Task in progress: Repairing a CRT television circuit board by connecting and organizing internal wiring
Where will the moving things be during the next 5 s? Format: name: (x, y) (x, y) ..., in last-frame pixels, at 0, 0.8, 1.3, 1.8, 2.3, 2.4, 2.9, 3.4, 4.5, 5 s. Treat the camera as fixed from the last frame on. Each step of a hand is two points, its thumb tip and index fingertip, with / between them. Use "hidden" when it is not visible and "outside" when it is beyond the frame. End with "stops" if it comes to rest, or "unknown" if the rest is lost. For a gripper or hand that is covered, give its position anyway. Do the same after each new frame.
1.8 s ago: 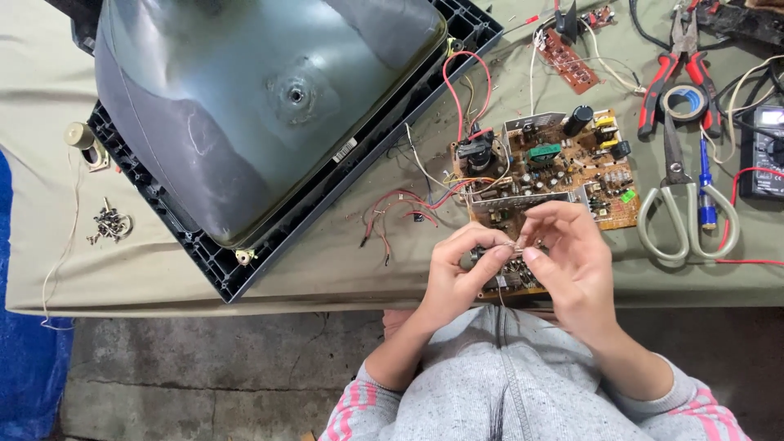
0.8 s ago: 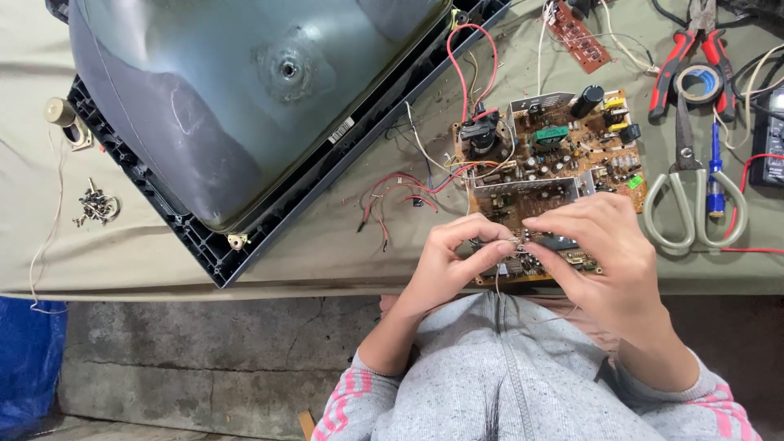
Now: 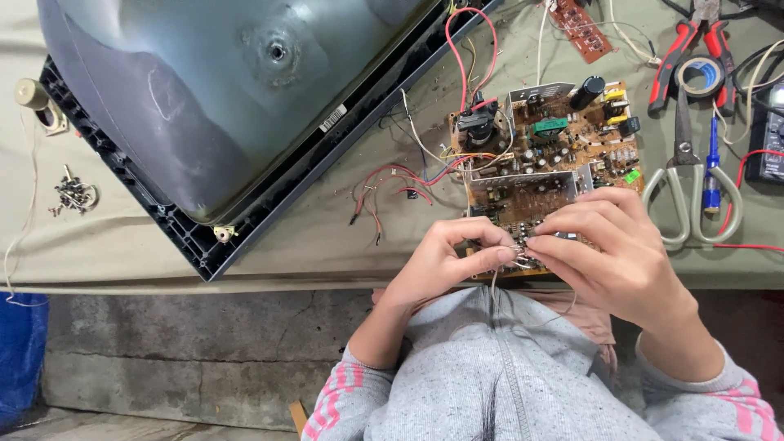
right hand: (531, 251)/(535, 242) (524, 252)/(524, 252) (518, 264)/(519, 258) (517, 257)/(519, 255) (520, 258)/(510, 255) (519, 255)/(512, 256) (521, 259)/(511, 258) (512, 263)/(518, 256) (523, 250)/(520, 258) (516, 257)/(522, 250)

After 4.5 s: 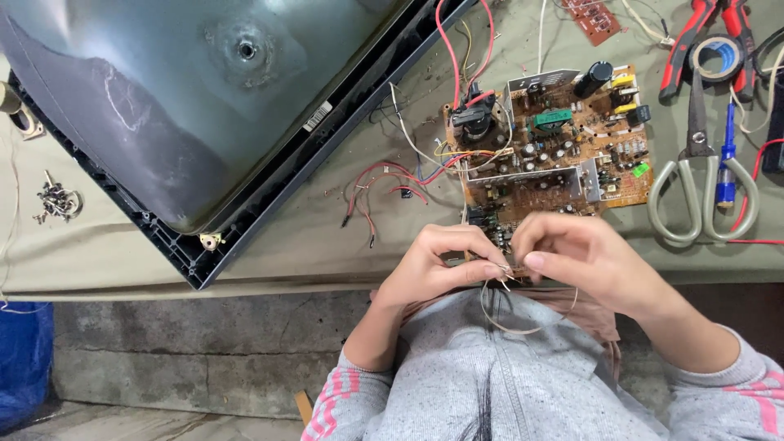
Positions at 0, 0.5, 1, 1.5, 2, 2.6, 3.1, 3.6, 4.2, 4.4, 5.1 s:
thin off-white wires with stripped ends: (506, 274) (505, 274) (505, 272) (527, 273) (530, 276) (508, 269) (503, 267) (511, 273) (500, 251) (497, 246) (489, 241)
left hand: (500, 272)/(504, 272) (497, 271)/(501, 271) (500, 272)/(505, 270) (509, 268)/(520, 265) (518, 285)/(526, 272) (495, 267)/(506, 262) (494, 266)/(500, 262) (487, 270)/(506, 262) (496, 251)/(494, 253) (493, 248)/(493, 248) (474, 243)/(484, 240)
right hand: (524, 259)/(521, 266) (516, 267)/(522, 261) (517, 270)/(519, 263) (544, 275)/(540, 281) (540, 283)/(554, 294) (543, 251)/(546, 244) (521, 263)/(522, 254) (521, 272)/(533, 284) (518, 242)/(522, 237) (515, 235)/(521, 234) (501, 227)/(511, 228)

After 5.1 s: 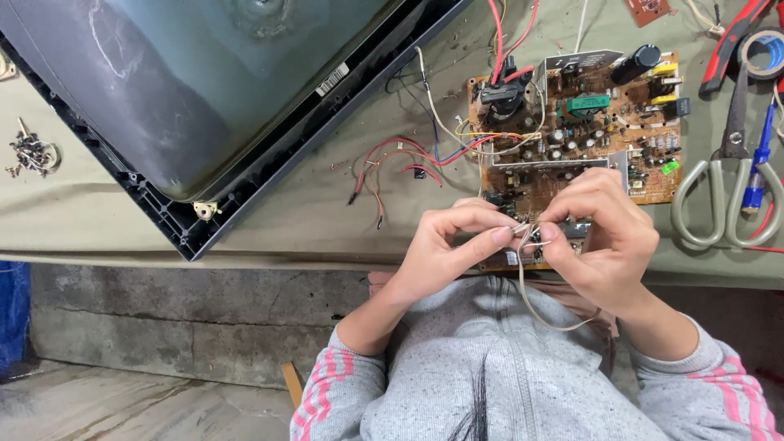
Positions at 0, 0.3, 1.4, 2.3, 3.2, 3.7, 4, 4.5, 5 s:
thin off-white wires with stripped ends: (524, 234) (526, 237) (530, 236) (529, 245) (527, 240) (527, 255) (526, 258) (526, 260) (523, 244)
left hand: (508, 234)/(517, 231) (506, 237)/(516, 234) (523, 253)/(524, 229) (501, 240)/(515, 236) (511, 239)/(505, 216) (518, 255)/(506, 208) (517, 257)/(506, 212) (516, 263)/(495, 226) (512, 243)/(499, 208)
right hand: (540, 220)/(549, 221) (543, 222)/(547, 225) (551, 222)/(554, 224) (544, 228)/(547, 230) (549, 227)/(550, 228) (546, 252)/(548, 246) (547, 257)/(554, 250) (547, 257)/(552, 252) (540, 232)/(548, 242)

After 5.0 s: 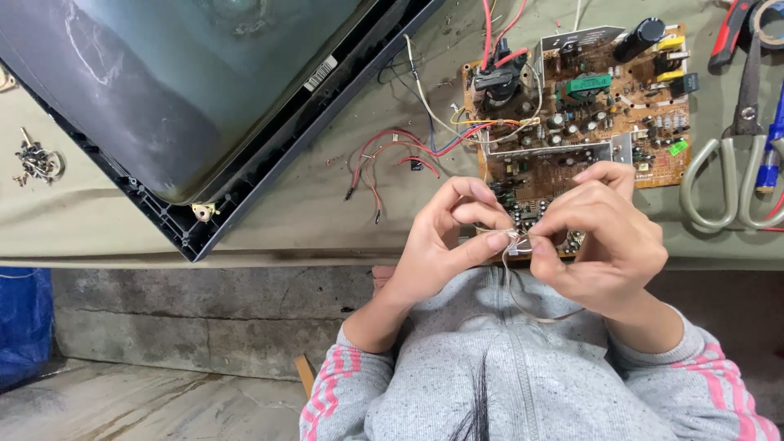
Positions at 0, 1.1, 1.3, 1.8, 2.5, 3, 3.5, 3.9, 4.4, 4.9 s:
thin off-white wires with stripped ends: (516, 238) (529, 224) (540, 219) (534, 276) (540, 256) (530, 248) (530, 249) (516, 254) (516, 258) (522, 257)
left hand: (505, 237)/(491, 201) (466, 223)/(474, 198) (435, 204)/(436, 190) (439, 191)/(450, 186) (442, 207)/(448, 202) (534, 261)/(532, 245) (524, 243)/(521, 243) (511, 253)/(513, 249) (508, 258)/(511, 251) (518, 255)/(514, 249)
right hand: (532, 225)/(541, 235) (554, 209)/(562, 216) (576, 201)/(582, 207) (550, 290)/(553, 286) (565, 266)/(570, 264) (551, 248)/(557, 249) (547, 245)/(546, 259) (550, 240)/(554, 234) (545, 261)/(531, 256) (534, 251)/(544, 254)

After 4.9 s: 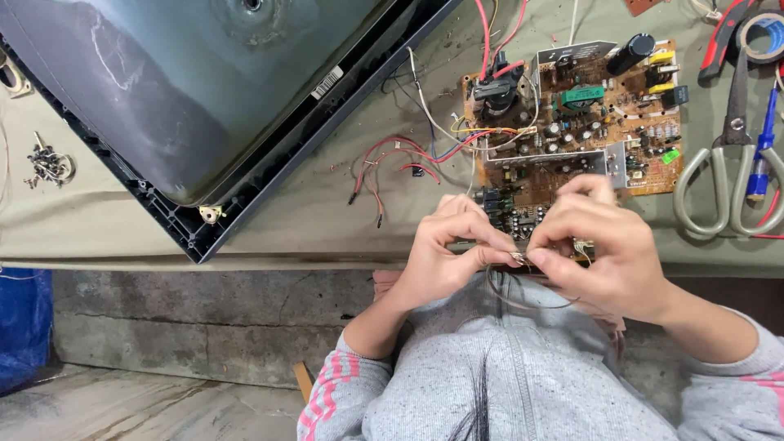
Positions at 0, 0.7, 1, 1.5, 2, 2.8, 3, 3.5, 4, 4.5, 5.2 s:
thin off-white wires with stripped ends: (518, 258) (507, 266) (507, 265) (510, 272) (510, 272) (515, 269) (516, 271) (516, 267) (523, 269) (515, 264) (509, 263)
left hand: (514, 257)/(511, 251) (506, 258)/(500, 254) (504, 260)/(503, 255) (509, 265)/(507, 263) (509, 269)/(506, 266) (513, 262)/(512, 257) (515, 268)/(514, 263) (513, 258)/(510, 257) (492, 241)/(518, 256) (511, 251)/(512, 253) (507, 252)/(500, 254)
right hand: (529, 253)/(539, 256) (535, 261)/(533, 248) (528, 270)/(529, 279) (546, 288)/(530, 279) (524, 263)/(523, 259) (535, 286)/(534, 270) (538, 282)/(533, 267) (527, 262)/(531, 259) (527, 266)/(538, 278) (572, 270)/(534, 257) (534, 268)/(525, 254)

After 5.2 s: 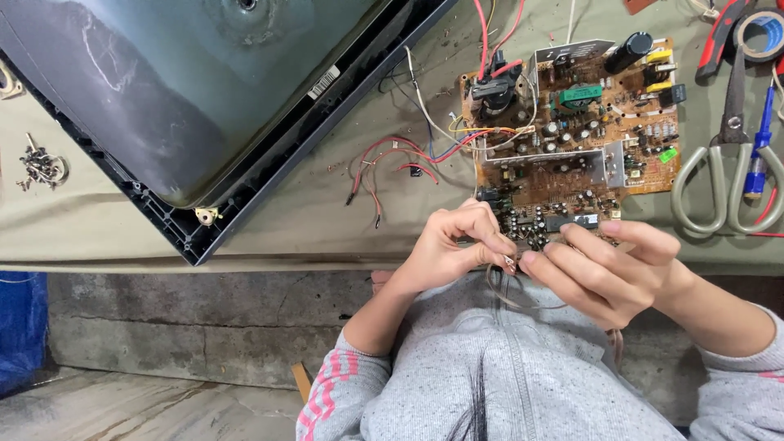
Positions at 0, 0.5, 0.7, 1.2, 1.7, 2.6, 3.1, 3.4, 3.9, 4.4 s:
thin off-white wires with stripped ends: (508, 263) (514, 266) (519, 263) (536, 262) (519, 261) (519, 261) (509, 261) (509, 261) (510, 261) (530, 252)
left hand: (507, 252)/(500, 254) (511, 261)/(508, 258) (501, 235)/(509, 256) (528, 254)/(523, 254) (508, 239)/(512, 252) (503, 231)/(515, 250) (501, 244)/(503, 250) (503, 247)/(505, 249) (506, 245)/(506, 251) (516, 246)/(518, 243)
right hand: (534, 268)/(525, 254) (531, 273)/(532, 259) (535, 258)/(536, 258) (545, 258)/(554, 269) (554, 266)/(538, 253) (530, 262)/(533, 259) (551, 250)/(548, 243) (542, 277)/(530, 263) (525, 265)/(522, 252) (536, 254)/(542, 253)

